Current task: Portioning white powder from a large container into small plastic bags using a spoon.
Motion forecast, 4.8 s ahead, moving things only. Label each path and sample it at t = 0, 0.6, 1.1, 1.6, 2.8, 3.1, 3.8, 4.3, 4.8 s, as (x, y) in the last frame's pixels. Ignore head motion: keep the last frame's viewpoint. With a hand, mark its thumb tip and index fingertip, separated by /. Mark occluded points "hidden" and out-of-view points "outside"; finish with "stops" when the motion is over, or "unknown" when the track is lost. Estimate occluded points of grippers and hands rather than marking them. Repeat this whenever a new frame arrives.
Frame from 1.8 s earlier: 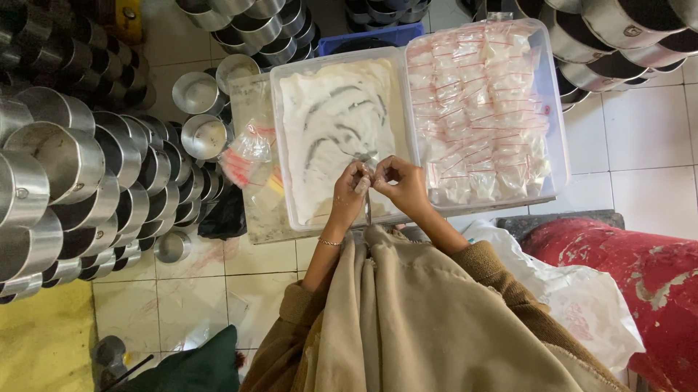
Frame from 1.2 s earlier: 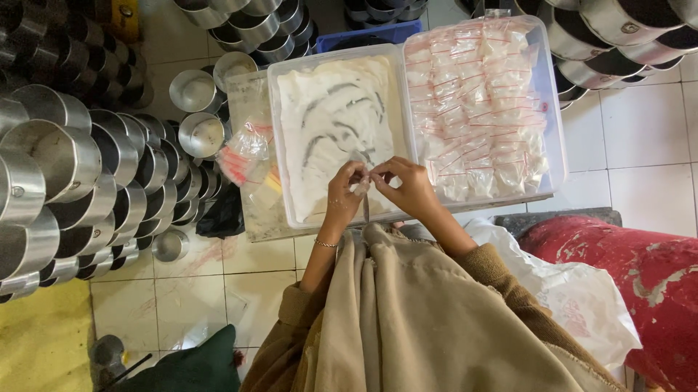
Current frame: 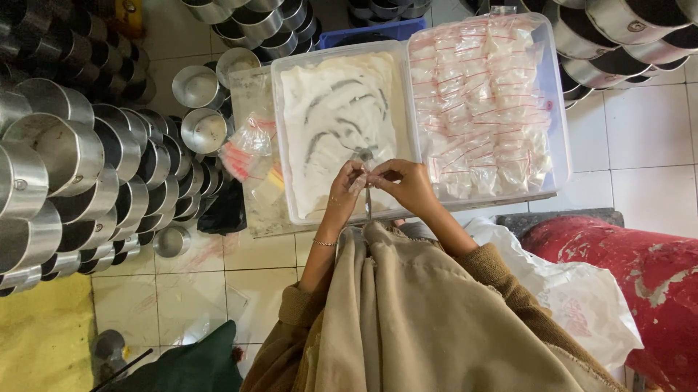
metal spoon: (368, 192) (368, 192) (368, 192) (368, 192) (349, 189) (359, 177) (383, 159) (373, 160) (358, 164)
small clear zip bag: (361, 180) (366, 180) (366, 181) (349, 179) (293, 177) (299, 176) (330, 170) stops
left hand: (365, 176)/(365, 170) (368, 177)/(366, 175) (369, 177)/(368, 173) (352, 174)/(350, 169) (289, 172)/(283, 170) (299, 169)/(293, 167) (326, 165)/(325, 163) (330, 168)/(330, 165) (335, 169)/(331, 165)
right hand: (373, 179)/(375, 174) (380, 173)/(380, 175) (377, 178)/(381, 170) (374, 180)/(373, 169) (360, 171)/(354, 185) (385, 154)/(373, 170) (421, 140)/(406, 157) (407, 141)/(394, 156) (376, 153)/(372, 162)

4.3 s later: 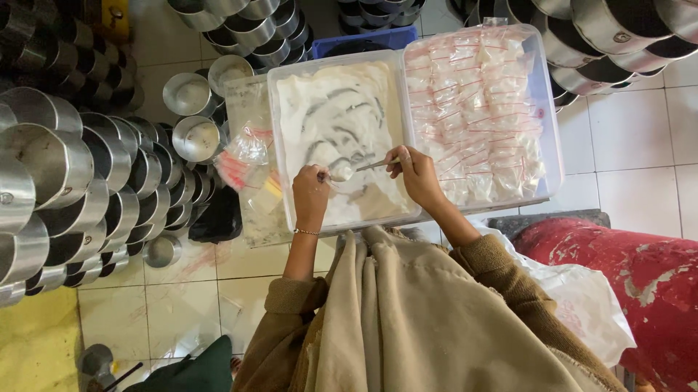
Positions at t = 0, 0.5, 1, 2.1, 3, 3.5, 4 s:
metal spoon: (369, 167) (355, 171) (346, 184) (373, 173) (368, 175) (367, 177) (373, 162)
small clear zip bag: (328, 181) (327, 181) (326, 181) (302, 183) (311, 182) (307, 181) (316, 180)
left hand: (325, 175)/(325, 172) (330, 176)/(326, 172) (325, 177)/(321, 173) (300, 176)/(296, 173) (307, 174)/(304, 170) (306, 175)/(302, 172) (318, 174)/(313, 167)
right hand: (402, 147)/(389, 162) (372, 159)/(368, 168) (354, 202)/(358, 194) (404, 153)/(393, 169) (390, 157)/(383, 170) (397, 151)/(388, 169) (409, 137)/(398, 156)

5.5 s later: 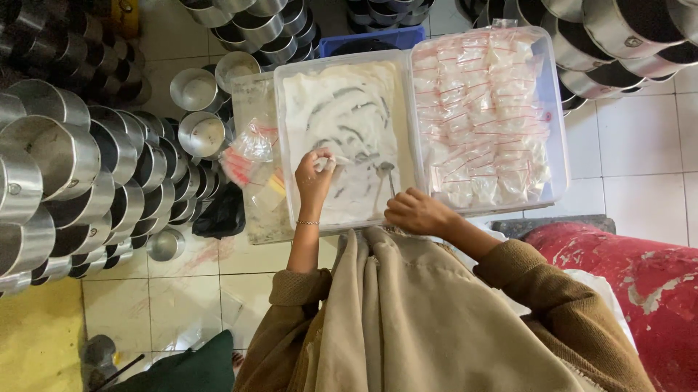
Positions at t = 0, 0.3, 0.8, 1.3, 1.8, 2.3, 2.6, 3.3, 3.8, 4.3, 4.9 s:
small clear zip bag: (332, 162) (340, 166) (365, 172) (369, 169) (401, 158) (482, 123) (512, 86) (516, 67) (516, 54) hidden hidden
left hand: (333, 159)/(329, 155) (342, 158)/(340, 157) (357, 170)/(357, 161) (363, 165)/(361, 167) (399, 168)/(396, 157) (471, 127)/(468, 118) (502, 92)/(496, 83) (501, 84)/(499, 67) (502, 91)/(512, 70) (337, 121)/(338, 115) (265, 202)/(245, 191)
right hand: (390, 220)/(394, 214) (378, 203)/(380, 196) (375, 166)/(376, 164) (377, 164)/(378, 162) (409, 156)/(413, 152) (486, 123)/(488, 122) (518, 85)/(522, 90) (523, 66)/(540, 41) (526, 62)/(533, 34) (360, 99)/(355, 88) (274, 184)/(267, 178)

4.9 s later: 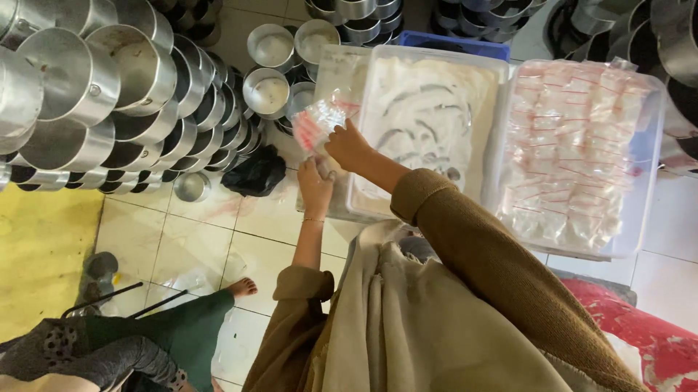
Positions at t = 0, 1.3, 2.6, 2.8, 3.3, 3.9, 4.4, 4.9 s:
small clear zip bag: hidden (364, 145) (446, 176) (445, 179) (447, 185) (443, 188) (448, 189) (451, 191)
left hand: (331, 173)/(317, 156) (354, 137)/(349, 134) (455, 173)/(453, 166) (455, 173)/(451, 170) (459, 181)/(458, 173) (449, 182)/(449, 175) (457, 186)/(457, 173) (460, 189)/(459, 179)
right hand: (343, 158)/(338, 150) (389, 138)/(390, 138) (460, 168)/(461, 165) (460, 170)/(461, 168) (460, 177)/(459, 174) (455, 184)/(461, 178) (461, 183)/(461, 180) (461, 185)/(465, 184)

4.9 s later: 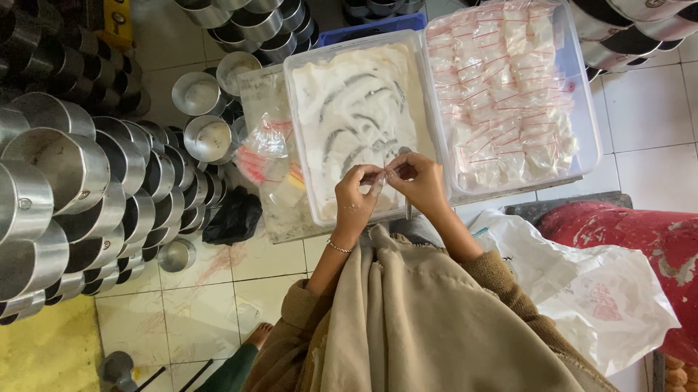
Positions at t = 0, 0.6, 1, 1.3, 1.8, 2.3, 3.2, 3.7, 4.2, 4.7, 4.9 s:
metal spoon: (407, 198) (407, 198) (407, 198) (407, 198) (407, 198) (407, 198) (399, 169) (360, 179) (361, 171) (390, 156) (393, 152)
small clear zip bag: (378, 181) (376, 183) (378, 181) (376, 180) (379, 171) (384, 168) (310, 171) (310, 173) (306, 172) (329, 158) (336, 157)
left hand: (384, 176)/(379, 168) (380, 176)/(376, 174) (380, 174)/(378, 169) (377, 173)/(375, 167) (380, 168)/(373, 162) (388, 169)/(385, 155) (309, 169)/(303, 167) (312, 175)/(304, 172) (307, 168)/(300, 163) (326, 153)/(320, 152) (336, 152)/(329, 152)
right hand: (387, 172)/(391, 169) (384, 174)/(389, 171) (386, 171)/(389, 168) (384, 169)/(386, 165) (388, 163)/(393, 158) (394, 166)/(396, 159) (404, 169)/(405, 171) (373, 172)/(361, 176) (382, 156)/(366, 162) (411, 146)/(394, 154) (416, 144)/(398, 150)

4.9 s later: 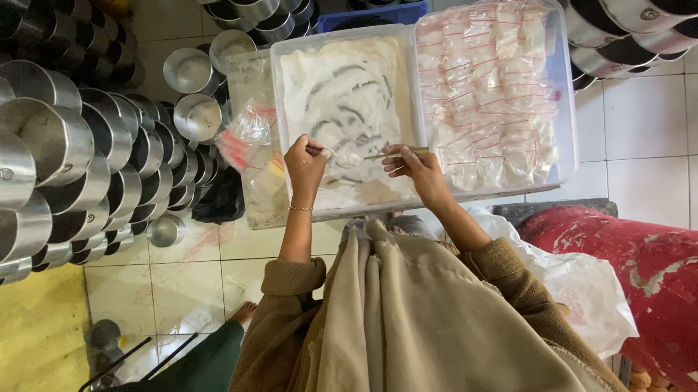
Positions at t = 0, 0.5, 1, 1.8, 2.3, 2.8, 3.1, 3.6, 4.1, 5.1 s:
metal spoon: (380, 157) (378, 149) (367, 149) (364, 163) (392, 133) (343, 174) (353, 164) (388, 146) (387, 142) (376, 135)
small clear zip bag: (325, 155) (330, 152) (340, 150) (340, 156) (299, 151) (285, 155) (290, 156) (327, 154) (335, 149) (337, 150)
left hand: (326, 149)/(319, 149) (332, 148)/(327, 147) (342, 146)/(337, 143) (340, 149)/(339, 149) (297, 144)/(294, 143) (279, 151)/(276, 150) (287, 152)/(280, 150) (317, 146)/(313, 144) (338, 144)/(331, 143) (338, 145)/(334, 145)
right hand: (405, 148)/(387, 153) (399, 141)/(383, 146) (377, 149)/(368, 150) (386, 177)/(376, 174) (408, 135)/(400, 129) (351, 164)/(346, 165) (376, 149)/(367, 151) (421, 132)/(412, 134) (424, 128)/(415, 130) (396, 125)/(389, 125)

